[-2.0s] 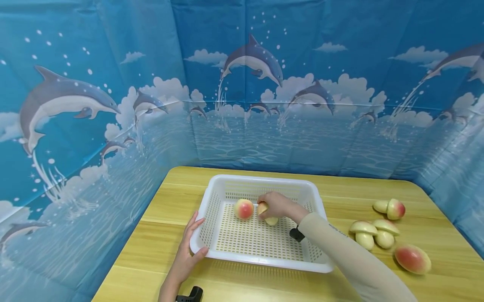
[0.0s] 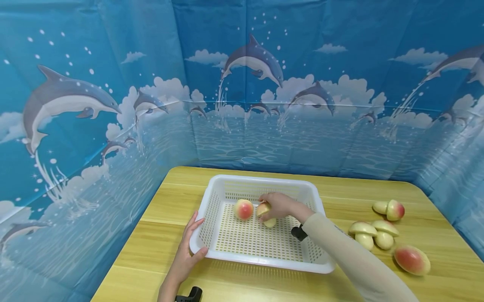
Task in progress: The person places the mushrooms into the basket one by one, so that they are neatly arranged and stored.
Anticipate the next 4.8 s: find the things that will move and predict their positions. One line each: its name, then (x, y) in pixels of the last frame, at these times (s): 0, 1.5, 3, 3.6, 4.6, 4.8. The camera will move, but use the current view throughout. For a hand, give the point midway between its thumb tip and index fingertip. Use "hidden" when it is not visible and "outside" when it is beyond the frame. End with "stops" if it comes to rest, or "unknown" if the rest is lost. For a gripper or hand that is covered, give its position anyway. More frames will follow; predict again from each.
right hand: (266, 210) (288, 191) (351, 197) (361, 212) (359, 221) (358, 222)

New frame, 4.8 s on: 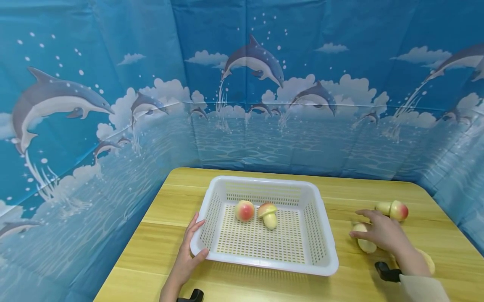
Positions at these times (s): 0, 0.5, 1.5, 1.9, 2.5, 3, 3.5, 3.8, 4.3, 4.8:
yellow mushroom with wide pink cap: (365, 237) (364, 238) (361, 238) (360, 238) (358, 240) (358, 240) (356, 237) (356, 230) (354, 220) (351, 210)
right hand: (360, 224) (358, 225) (357, 227) (357, 229) (359, 231) (358, 230) (358, 228) (358, 221) (357, 212) (356, 204)

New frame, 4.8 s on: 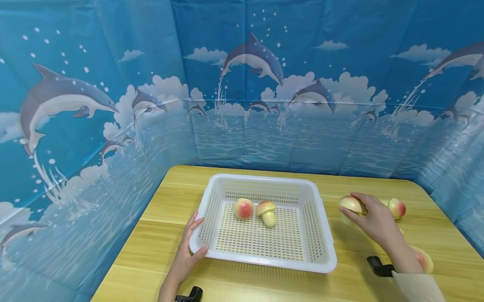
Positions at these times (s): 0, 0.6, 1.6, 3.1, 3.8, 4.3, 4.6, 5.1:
yellow mushroom with wide pink cap: (349, 208) (341, 201) (320, 193) (296, 196) (293, 202) (294, 207) stops
right hand: (354, 202) (345, 196) (322, 189) (297, 195) (291, 201) (293, 206) stops

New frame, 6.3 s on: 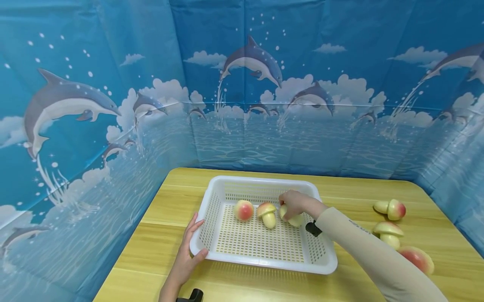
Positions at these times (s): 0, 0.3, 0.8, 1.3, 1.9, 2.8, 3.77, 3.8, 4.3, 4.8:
right hand: (290, 214) (290, 214) (290, 214) (290, 215) (292, 211) (308, 185) (373, 205) (374, 207) (387, 225) (389, 232)

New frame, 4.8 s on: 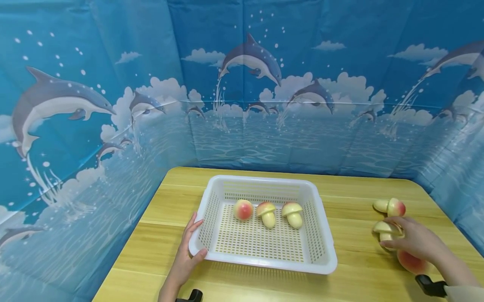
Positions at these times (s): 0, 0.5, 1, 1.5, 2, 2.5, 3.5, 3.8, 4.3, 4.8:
yellow mushroom with wide pink cap: (386, 235) (384, 237) (384, 237) (383, 237) (382, 236) (376, 228) (355, 213) (347, 206) (337, 201) (324, 201)
right hand: (390, 231) (389, 232) (387, 228) (386, 227) (386, 226) (379, 221) (359, 208) (351, 204) (341, 199) (328, 198)

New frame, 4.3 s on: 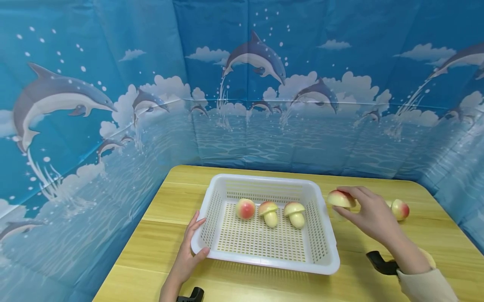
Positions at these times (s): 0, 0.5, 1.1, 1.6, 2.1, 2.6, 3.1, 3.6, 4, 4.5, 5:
yellow mushroom with wide pink cap: (341, 203) (328, 202) (311, 205) (289, 207) (268, 213) (255, 223) (248, 228) (244, 233) (243, 234) stops
right hand: (344, 200) (331, 198) (313, 202) (291, 204) (269, 210) (255, 220) (247, 226) (244, 230) (243, 230) stops

